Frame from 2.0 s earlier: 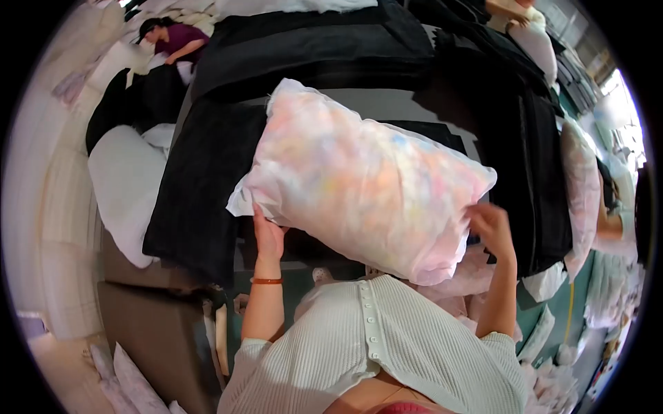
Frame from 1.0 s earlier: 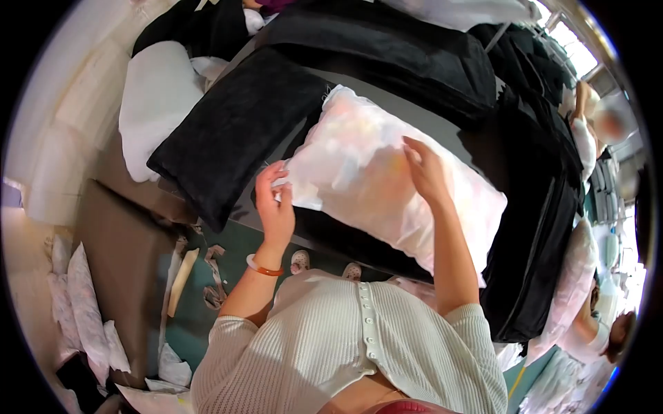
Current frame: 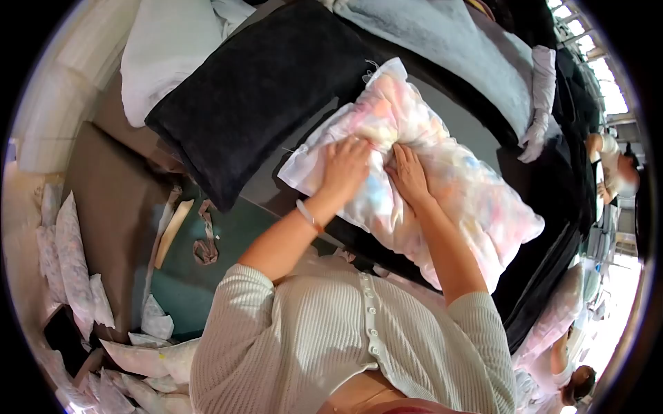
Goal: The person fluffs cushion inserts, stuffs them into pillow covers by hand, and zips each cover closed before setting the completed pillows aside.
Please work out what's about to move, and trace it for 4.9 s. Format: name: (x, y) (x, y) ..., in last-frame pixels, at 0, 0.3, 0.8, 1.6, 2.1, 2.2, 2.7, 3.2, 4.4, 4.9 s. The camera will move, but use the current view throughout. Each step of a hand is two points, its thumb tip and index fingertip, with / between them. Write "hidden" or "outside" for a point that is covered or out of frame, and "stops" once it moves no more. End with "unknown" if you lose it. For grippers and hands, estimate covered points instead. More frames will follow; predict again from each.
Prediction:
white cushion insert with pastel filling: (416, 186) (420, 186) (434, 193) (411, 194) (457, 226) (474, 242) (472, 236) (468, 224) (456, 225) (473, 245)
left hand: (372, 165)/(372, 147) (313, 139)/(310, 136) (320, 151)/(341, 154) (301, 174)/(317, 173) (347, 171)/(359, 141) (439, 228)/(458, 211) (467, 282)/(490, 269) (469, 263)/(484, 253) (493, 233)/(501, 219) (485, 249)/(496, 242)
right hand: (389, 166)/(395, 144) (395, 173)/(402, 151) (360, 147)/(364, 146) (345, 177)/(331, 178) (464, 261)/(482, 247) (474, 281)/(494, 275) (470, 286)/(470, 273) (475, 254)/(470, 241) (499, 212)/(490, 205) (515, 224)/(503, 216)

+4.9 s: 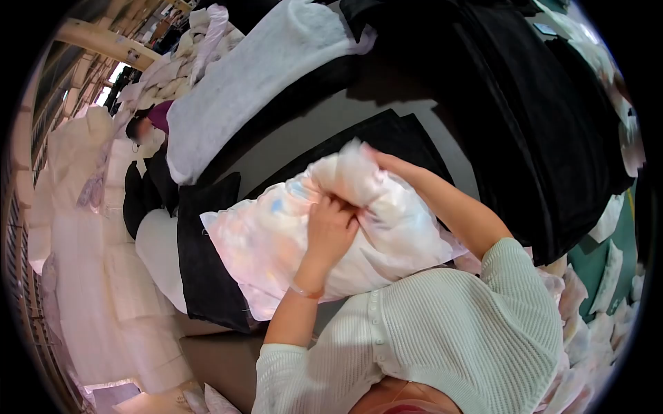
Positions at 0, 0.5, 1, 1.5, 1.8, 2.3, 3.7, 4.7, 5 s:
white cushion insert with pastel filling: (326, 233) (327, 235) (332, 220) (308, 232) (303, 231) (305, 234) (328, 272) (291, 243) (278, 241)
black pillow cover: (383, 137) (383, 137) (383, 137) (383, 137) (383, 137) (383, 137) (383, 137) (347, 188) (373, 187)
left hand: (356, 213)/(357, 194) (364, 207)/(357, 188) (360, 203)/(350, 172) (302, 228)/(282, 208) (285, 229)/(264, 218) (231, 260)/(222, 262) (306, 224)/(308, 216) (250, 162)/(251, 159) (272, 155)/(282, 140)
right hand: (357, 153)/(343, 165) (372, 159)/(360, 168) (406, 128)/(390, 134) (334, 249)/(314, 221) (351, 236)/(337, 207) (387, 157)/(400, 125) (347, 266)/(356, 257) (270, 218)/(273, 207) (261, 222)/(266, 206)

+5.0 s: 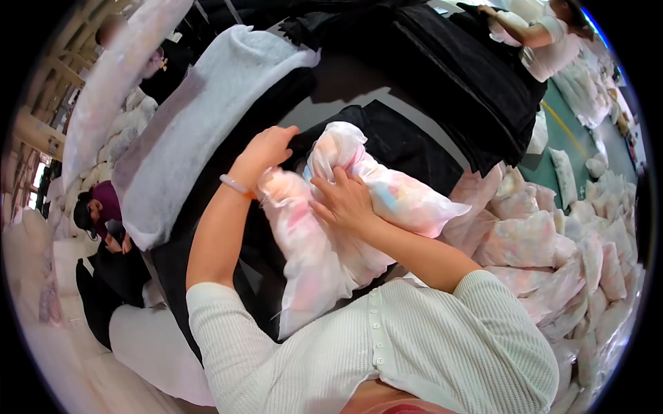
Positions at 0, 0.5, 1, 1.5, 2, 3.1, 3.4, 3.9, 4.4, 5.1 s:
white cushion insert with pastel filling: (342, 217) (369, 212) (346, 216) (359, 217) (349, 227) (358, 229) (361, 237) (391, 206) (406, 153) (362, 156)
black pillow cover: (394, 145) (416, 123) (369, 125) (319, 157) (320, 152) (282, 202) (313, 180) (375, 152) (375, 152) (403, 170)
left hand: (287, 148)/(295, 131) (378, 120)/(369, 119) (284, 159)/(279, 155) (299, 218)/(289, 208) (263, 217)/(262, 216) (275, 246)/(272, 238) (269, 260)/(266, 252) (431, 216)/(441, 180) (408, 133)/(407, 106) (349, 129)/(340, 108)
right hand: (313, 206)/(315, 185) (349, 153)/(351, 133) (357, 122)/(359, 107) (336, 208)/(324, 197) (293, 231)/(272, 193) (298, 253)/(293, 250) (300, 253)/(293, 247) (457, 171)/(451, 172) (427, 178)/(423, 171) (386, 167)/(380, 160)

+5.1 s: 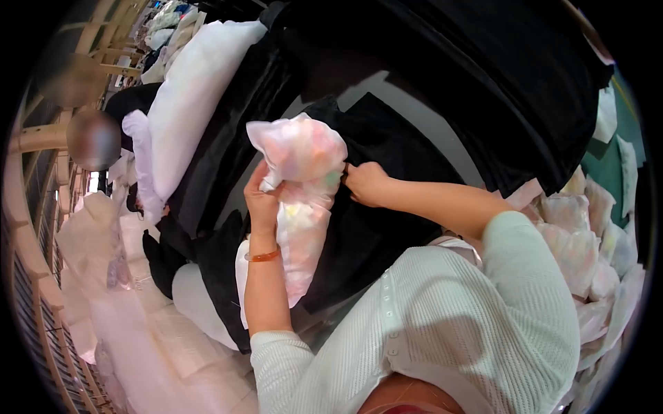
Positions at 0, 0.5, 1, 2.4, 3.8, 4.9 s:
white cushion insert with pastel filling: (298, 207) (326, 211) (320, 222) (264, 259) (309, 243) (271, 243)
black pillow cover: (363, 207) (367, 146) (371, 176) (310, 291) (233, 304) (253, 302)
left hand: (285, 178)/(273, 156) (407, 193)/(410, 189) (394, 204)/(396, 200) (305, 270)/(298, 262) (289, 298)/(286, 300) (267, 279)/(262, 282)
right hand: (355, 193)/(352, 183) (326, 292)/(319, 288) (378, 196)/(394, 196) (285, 244)/(259, 243) (330, 289)/(327, 290) (268, 271)/(263, 270)

